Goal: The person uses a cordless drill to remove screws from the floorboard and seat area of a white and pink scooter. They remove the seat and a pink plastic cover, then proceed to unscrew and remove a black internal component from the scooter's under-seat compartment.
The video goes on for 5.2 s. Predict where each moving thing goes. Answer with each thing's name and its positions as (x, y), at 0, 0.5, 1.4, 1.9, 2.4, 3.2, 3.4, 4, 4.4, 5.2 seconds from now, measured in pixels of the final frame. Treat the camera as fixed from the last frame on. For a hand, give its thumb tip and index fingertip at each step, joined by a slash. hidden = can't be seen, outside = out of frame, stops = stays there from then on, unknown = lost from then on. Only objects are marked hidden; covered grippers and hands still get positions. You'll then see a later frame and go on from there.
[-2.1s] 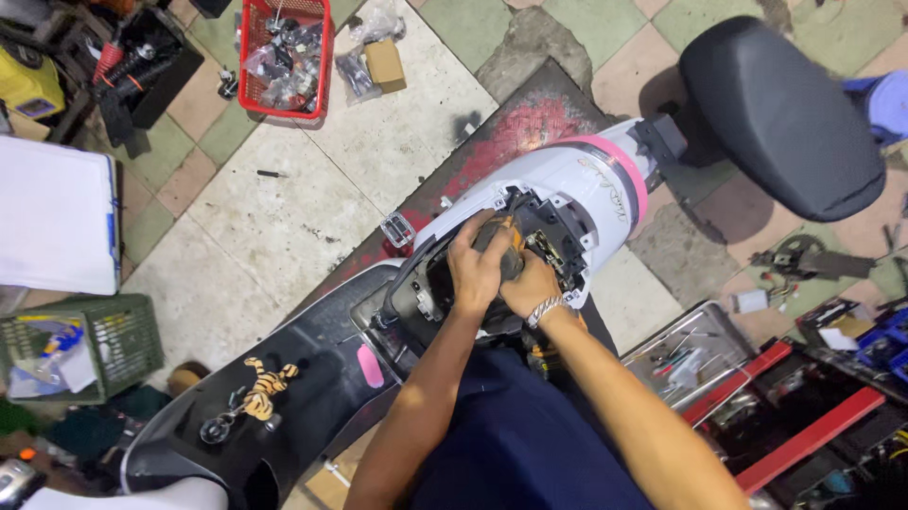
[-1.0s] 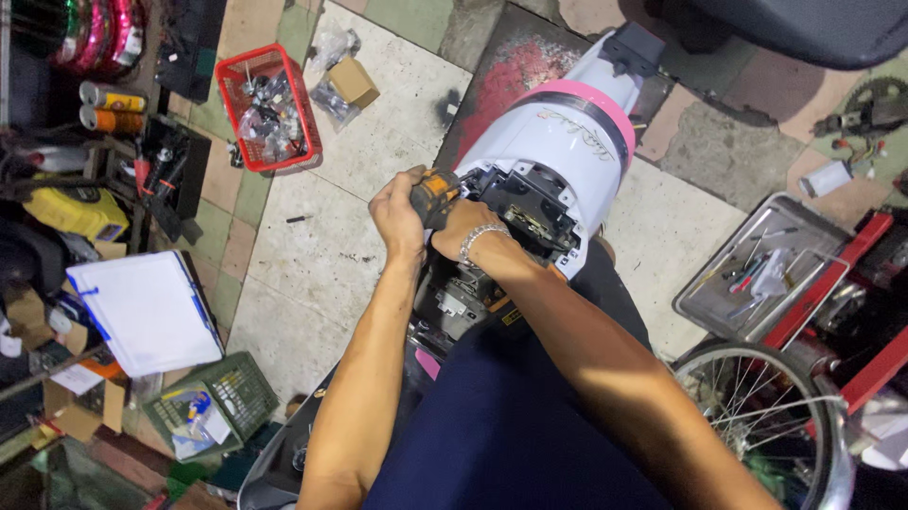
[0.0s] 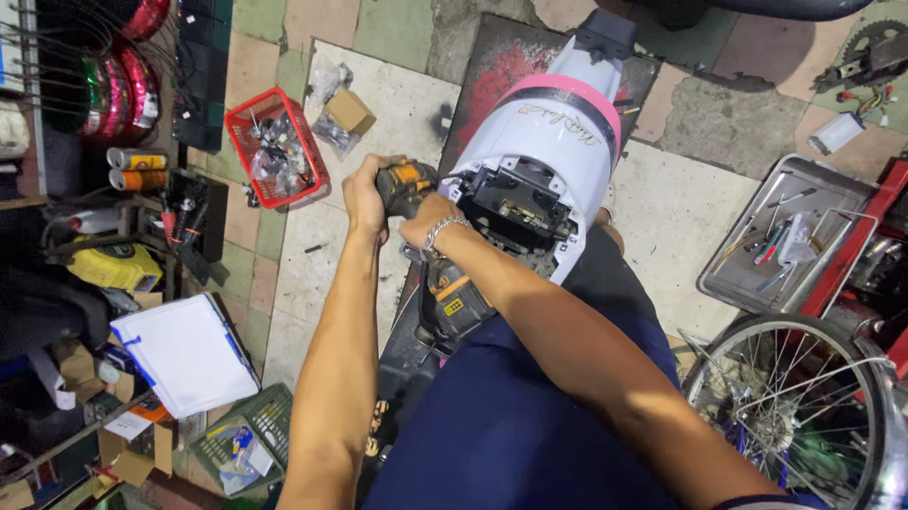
orange and black cordless drill: (433, 241) (497, 261) (495, 251) (497, 245) (496, 243) (496, 242) (496, 240) (496, 240) (508, 230) (507, 183)
left hand: (377, 164)/(402, 164) (420, 232)/(425, 214) (421, 208)/(427, 197) (412, 209)/(423, 199) (410, 207)/(423, 197) (412, 204)/(422, 193) (412, 204)/(421, 192) (407, 209)/(415, 194) (426, 195)/(434, 188) (416, 166)/(438, 173)
right hand: (406, 231)/(423, 232) (466, 272)/(476, 247) (462, 257)/(474, 247) (465, 255)/(471, 243) (463, 252)/(473, 188) (460, 246)/(462, 177) (461, 244)/(459, 173) (462, 247)/(480, 187) (464, 234)/(472, 213) (477, 213)/(477, 191)

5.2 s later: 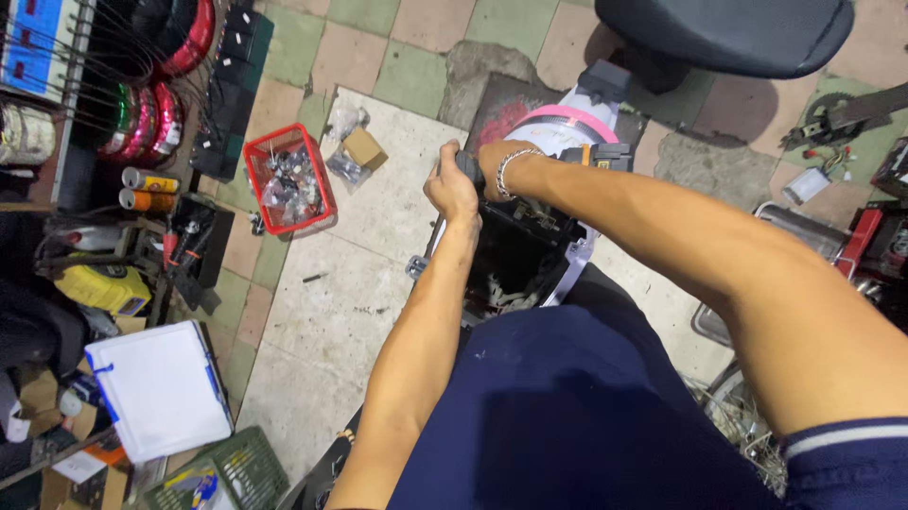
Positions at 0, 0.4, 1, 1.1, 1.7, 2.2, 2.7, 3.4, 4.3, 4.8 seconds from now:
orange and black cordless drill: (528, 167) (528, 155) (528, 148) (527, 147) (528, 143) (527, 139) (526, 136) (524, 137) (499, 142) (504, 180)
left hand: (449, 143)/(467, 154) (443, 150)/(461, 157) (440, 154)/(460, 156) (440, 154)/(458, 154) (439, 157)/(458, 156) (436, 158)/(457, 158) (434, 163)/(455, 159) (432, 166)/(453, 161) (410, 194)/(442, 184) (466, 289)/(478, 283)
right hand: (499, 193)/(500, 178) (495, 189)/(494, 175) (498, 195)/(492, 170) (498, 196)/(492, 169) (504, 188)/(496, 170) (502, 192)/(495, 169) (507, 184)/(496, 167) (505, 187)/(498, 169) (486, 187)/(474, 177) (487, 221)/(483, 210)

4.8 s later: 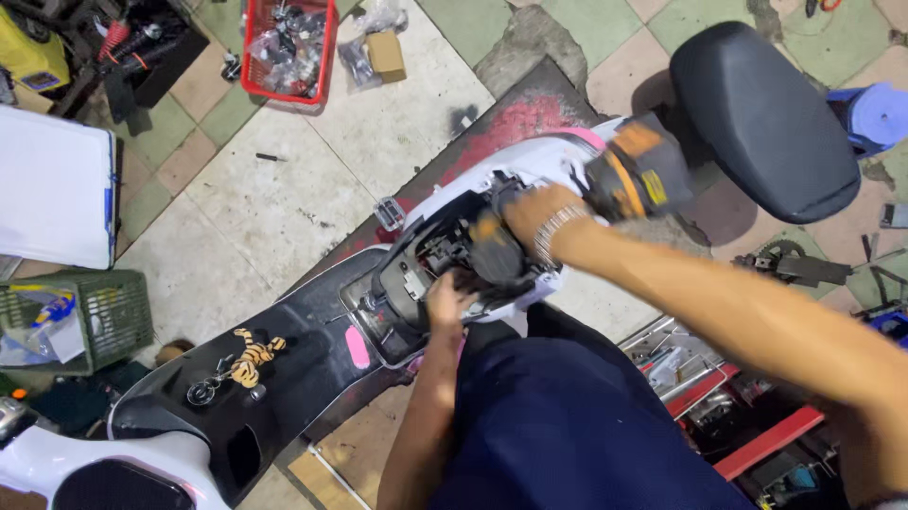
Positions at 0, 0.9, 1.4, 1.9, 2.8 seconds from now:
orange and black cordless drill: (565, 208) (569, 200) (540, 123) (521, 117) (579, 120)
left hand: (448, 269)/(458, 267) (458, 247)/(470, 245) (461, 249)/(471, 245) (466, 254)/(475, 250) (504, 271)/(498, 265)
right hand: (528, 235)/(527, 221) (536, 205)/(538, 172) (513, 166)/(508, 144) (501, 157)/(493, 140) (565, 182)/(530, 159)

